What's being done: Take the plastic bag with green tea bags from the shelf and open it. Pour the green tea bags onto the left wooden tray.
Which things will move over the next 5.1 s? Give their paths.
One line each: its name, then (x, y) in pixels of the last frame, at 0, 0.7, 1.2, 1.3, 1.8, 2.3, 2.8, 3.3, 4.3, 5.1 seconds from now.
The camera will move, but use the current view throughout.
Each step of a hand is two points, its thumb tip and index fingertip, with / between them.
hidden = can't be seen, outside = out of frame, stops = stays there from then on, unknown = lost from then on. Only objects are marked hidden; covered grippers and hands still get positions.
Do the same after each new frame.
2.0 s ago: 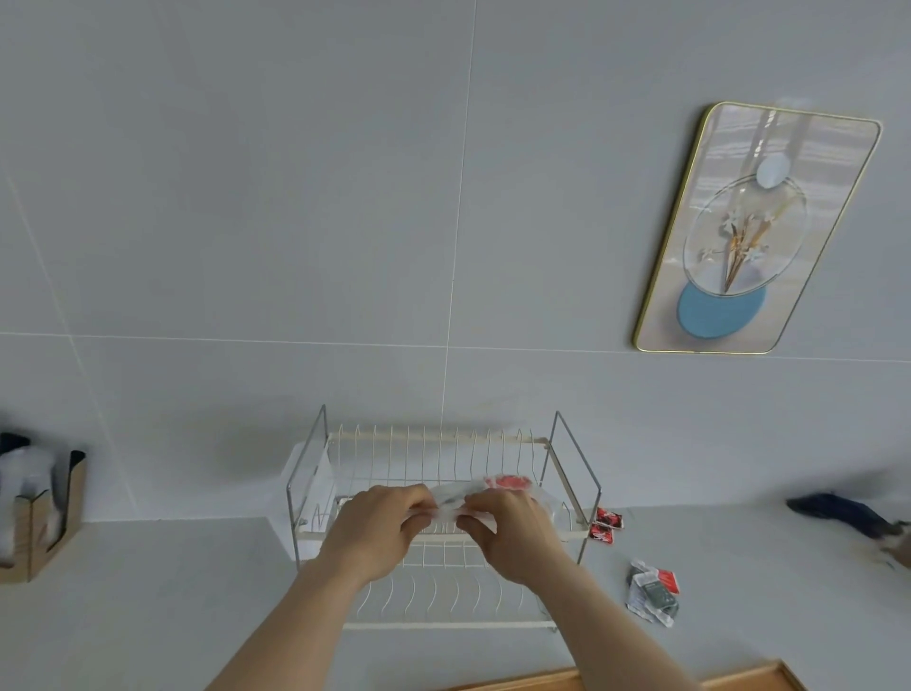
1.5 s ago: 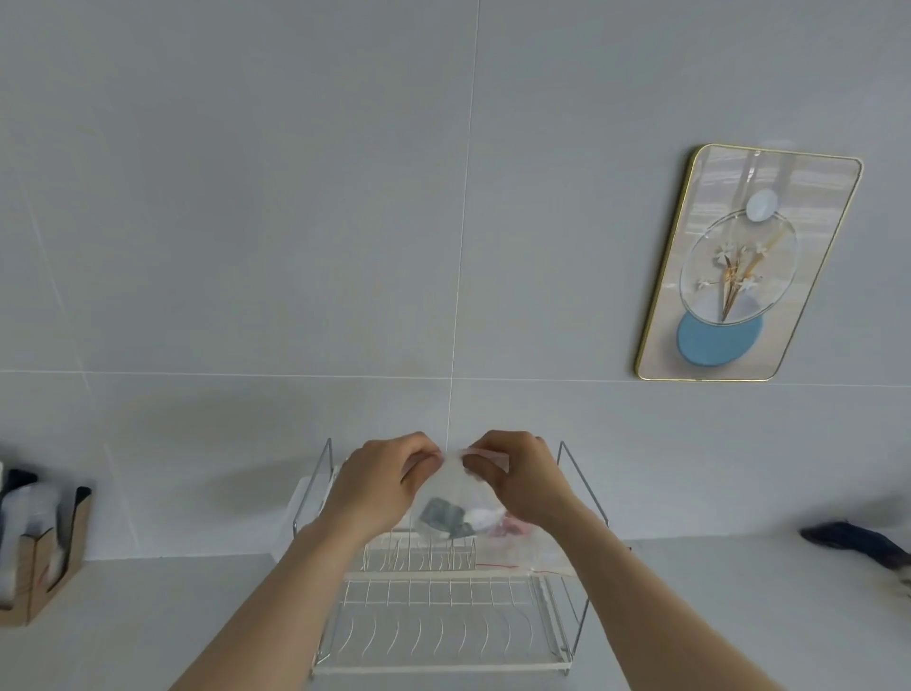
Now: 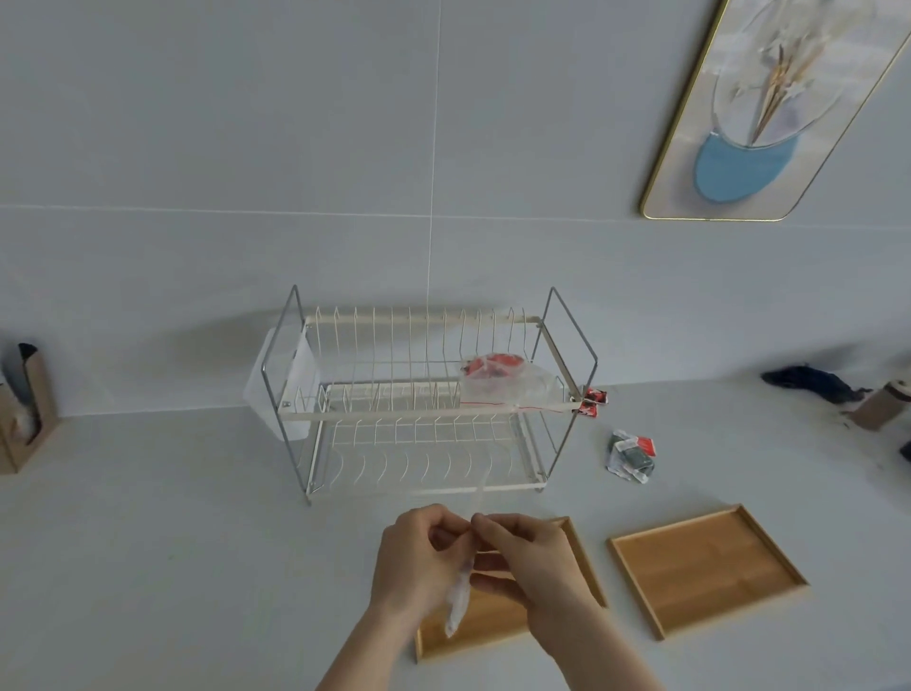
clear zip bag for green tea bags: (463, 581) (460, 584) (450, 580) (447, 575) (452, 535) (500, 526) (471, 480) (520, 522) (552, 534) (544, 515)
bunch of green and white tea bags: (457, 610) hidden hidden hidden (459, 534) (472, 564) (504, 537) (554, 553) (532, 556) (514, 581)
left hand: (478, 531)/(477, 542) (469, 548)/(474, 545) (447, 552)/(455, 558) (440, 550)/(449, 555) (404, 520)/(398, 531) (484, 586)/(485, 492) (503, 517)/(490, 499) (484, 523)/(444, 508) (538, 521)/(538, 524) (503, 534)/(501, 534)
right hand: (474, 526)/(470, 533) (470, 536)/(460, 544) (463, 542)/(454, 552) (463, 542)/(457, 550) (507, 514)/(506, 520) (522, 464)/(521, 476) (534, 526)/(512, 528) (563, 548)/(559, 521) (556, 513)/(554, 512) (567, 532)/(567, 523)

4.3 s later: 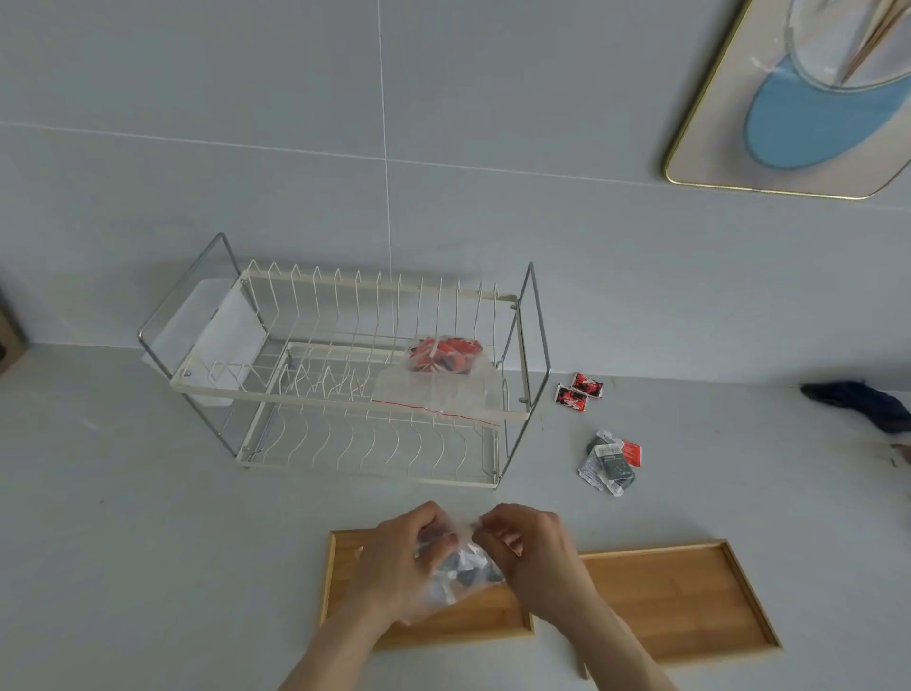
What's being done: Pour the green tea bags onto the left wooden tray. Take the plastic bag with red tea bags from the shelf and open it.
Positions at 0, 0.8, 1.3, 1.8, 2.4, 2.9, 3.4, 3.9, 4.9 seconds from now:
clear zip bag for green tea bags: (455, 566) (462, 535) (481, 519) (510, 524) (592, 499) (571, 431) (555, 412) stops
bunch of green and white tea bags: (458, 564) (439, 583) stops
left hand: (457, 538)/(451, 545) (423, 540)/(422, 540) (440, 526)/(439, 502) (463, 553)/(454, 524) (544, 507)/(527, 500) (556, 460)/(534, 429) (574, 462)/(545, 420) (650, 425)/(645, 400) (422, 420)/(427, 377)
right hand: (477, 534)/(477, 532) (491, 554)/(492, 544) (537, 515)/(529, 509) (559, 523)/(557, 520) (668, 512)/(668, 496) (635, 448)/(629, 431) (619, 440)/(621, 415) (637, 391)/(632, 375) (426, 445)/(422, 362)

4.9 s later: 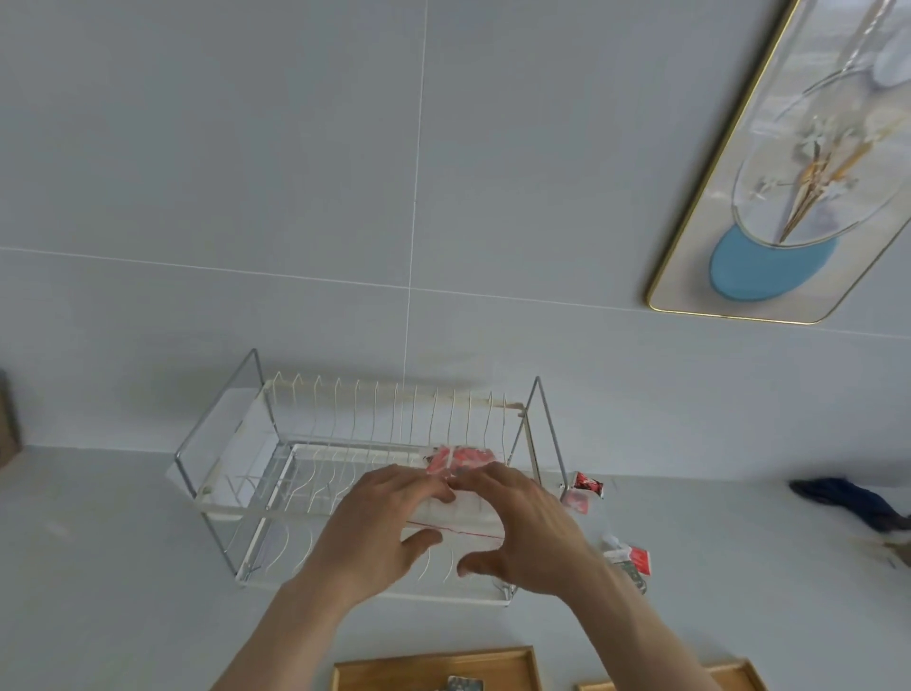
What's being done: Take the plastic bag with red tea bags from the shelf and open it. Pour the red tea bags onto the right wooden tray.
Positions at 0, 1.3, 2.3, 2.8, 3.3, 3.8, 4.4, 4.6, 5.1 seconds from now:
clear zip bag for red tea bags: (458, 502) (495, 627) (471, 659) (485, 668) (591, 647) (612, 576) (718, 677) outside outside
bunch of red tea bags: (461, 460) (480, 658) (469, 679) (483, 677) (540, 664) (652, 628) (751, 681) outside outside
left hand: (448, 538)/(452, 493) (492, 613)/(502, 619) (433, 636)/(438, 644) (393, 644)/(438, 582) outside/(560, 667) (707, 660)/(668, 622) (695, 646)/(634, 592) (738, 675)/(690, 609) outside/(745, 674)
right hand: (453, 566)/(446, 477) (528, 583)/(549, 569) (512, 646)/(504, 664) (536, 622)/(529, 635) (646, 552)/(623, 576) outside/(642, 653) (798, 689)/(801, 687) (798, 679)/(796, 678) (781, 674)/(771, 683)

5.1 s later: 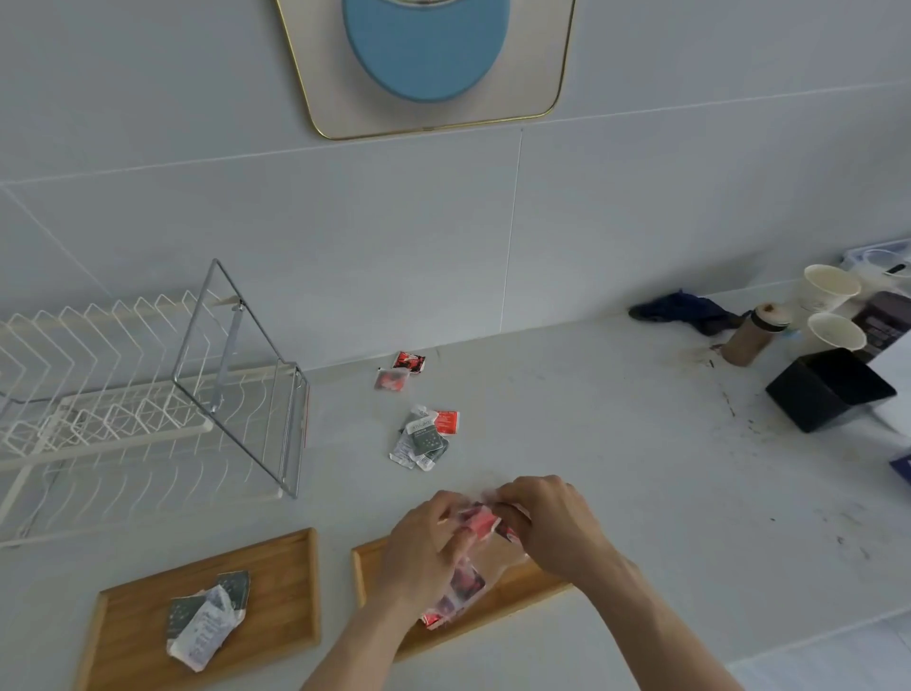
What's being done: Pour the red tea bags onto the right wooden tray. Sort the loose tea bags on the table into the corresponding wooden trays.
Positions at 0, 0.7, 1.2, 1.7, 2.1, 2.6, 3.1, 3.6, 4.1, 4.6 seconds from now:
clear zip bag for red tea bags: (474, 558) (484, 537) (495, 514) (512, 518) (502, 505) (503, 489) (440, 471) (380, 400) (357, 395) (358, 400)
bunch of red tea bags: (467, 564) (475, 568) (477, 566) (487, 568) (473, 568) (469, 579) (484, 559) stops
left hand: (482, 523)/(473, 506) (472, 514)/(469, 499) (468, 502)/(470, 499) (483, 519)/(482, 523) (477, 490)/(469, 495) (476, 503)/(464, 474) (401, 493)/(371, 470) (355, 422)/(334, 404) (342, 426)/(322, 405) (401, 465)/(403, 431)
right hand: (498, 499)/(493, 508) (515, 502)/(517, 519) (525, 482)/(521, 488) (529, 515)/(527, 494) (526, 492)/(523, 495) (527, 468)/(525, 471) (491, 458)/(496, 456) (444, 412)/(441, 404) (417, 419)/(415, 394) (415, 445)/(436, 427)

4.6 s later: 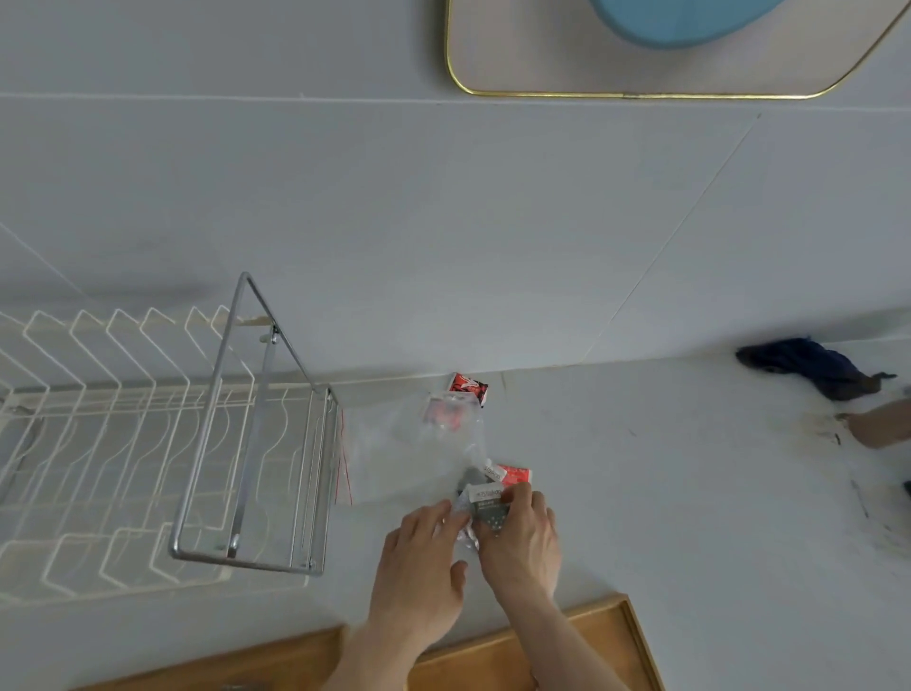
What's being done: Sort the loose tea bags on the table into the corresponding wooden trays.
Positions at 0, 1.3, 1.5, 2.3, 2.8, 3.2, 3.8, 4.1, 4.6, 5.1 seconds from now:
clear zip bag for green tea bags: (410, 449) (410, 449) (410, 449) (410, 449) (410, 449) (410, 449) (410, 449) (424, 461) (422, 494) (416, 480)
clear zip bag for red tea bags: (413, 446) (413, 446) (413, 446) (413, 446) (413, 446) (413, 446) (413, 446) (427, 460) (424, 492) (419, 478)
small stack of green tea bags: (487, 506) (486, 486) (493, 503) (384, 652) outside outside hidden hidden hidden hidden
single green and white tea bag: (464, 524) (429, 549) (428, 561) (301, 681) outside outside hidden hidden hidden hidden
plain red tea bag: (515, 477) (515, 477) (515, 477) (515, 477) (515, 477) (515, 477) (515, 477) (505, 485) (502, 426) (475, 403)
left hand: (465, 552)/(468, 500) (426, 545)/(418, 545) (427, 563)/(421, 562) outside outside outside (456, 577)/(462, 535) (459, 447)/(466, 410) (448, 436)/(441, 447) (443, 408)/(446, 385)
right hand: (480, 517)/(507, 494) (513, 494)/(495, 480) (508, 513)/(501, 479) (373, 674)/(376, 651) outside/(244, 670) outside/(266, 666) (510, 535)/(512, 514) (516, 489)/(503, 460) (497, 415)/(496, 416) (474, 391)/(475, 392)

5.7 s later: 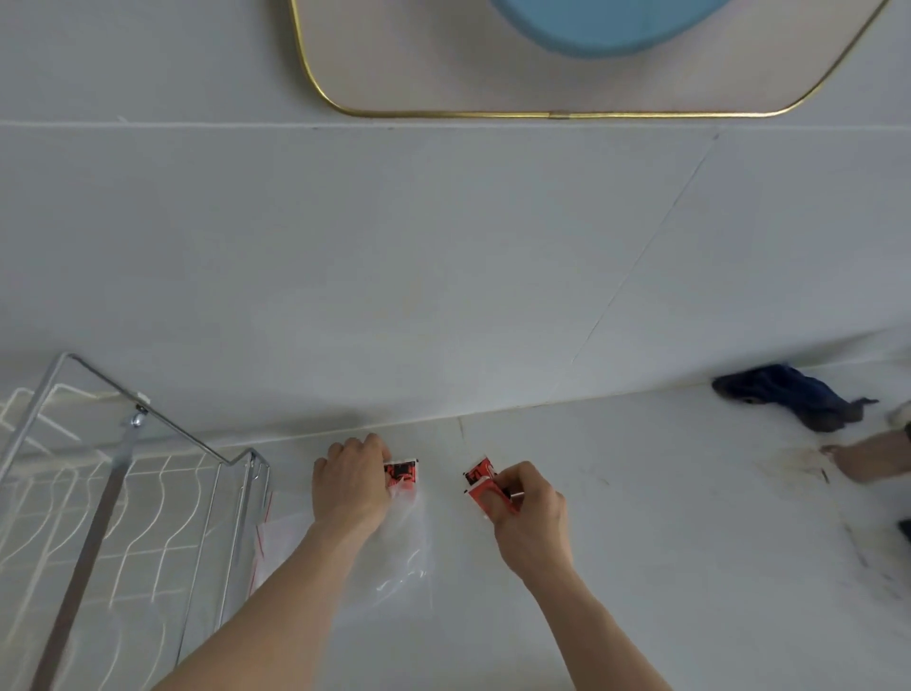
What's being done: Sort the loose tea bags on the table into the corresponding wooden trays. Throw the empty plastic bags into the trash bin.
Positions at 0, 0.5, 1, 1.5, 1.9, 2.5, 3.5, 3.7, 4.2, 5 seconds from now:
clear zip bag for green tea bags: (363, 563) (363, 563) (363, 563) (363, 563) (363, 563) (363, 563) (359, 555) (387, 577) (403, 586) (406, 687)
clear zip bag for red tea bags: (366, 560) (366, 560) (366, 560) (366, 560) (366, 560) (366, 560) (362, 552) (390, 574) (406, 583) (411, 684)
plain red tea bag: (490, 497) (506, 571) (514, 558) outside outside outside outside outside outside hidden
red and black tea bag: (480, 474) (497, 543) (509, 527) outside outside outside stops
red and black tea bag: (401, 474) (402, 469) (416, 450) outside outside outside outside stops
left hand: (390, 476)/(381, 454) (379, 473)/(379, 456) (374, 441)/(399, 440) outside outside outside (327, 591)/(284, 533) (337, 591)/(285, 527) (347, 576)/(325, 587) (310, 690)/outside
right hand: (482, 486)/(495, 494) (497, 559)/(510, 571) (517, 547)/(532, 550) outside outside outside (425, 559)/(449, 531) (446, 577)/(451, 548) (466, 583)/(470, 570) (491, 687)/(488, 664)

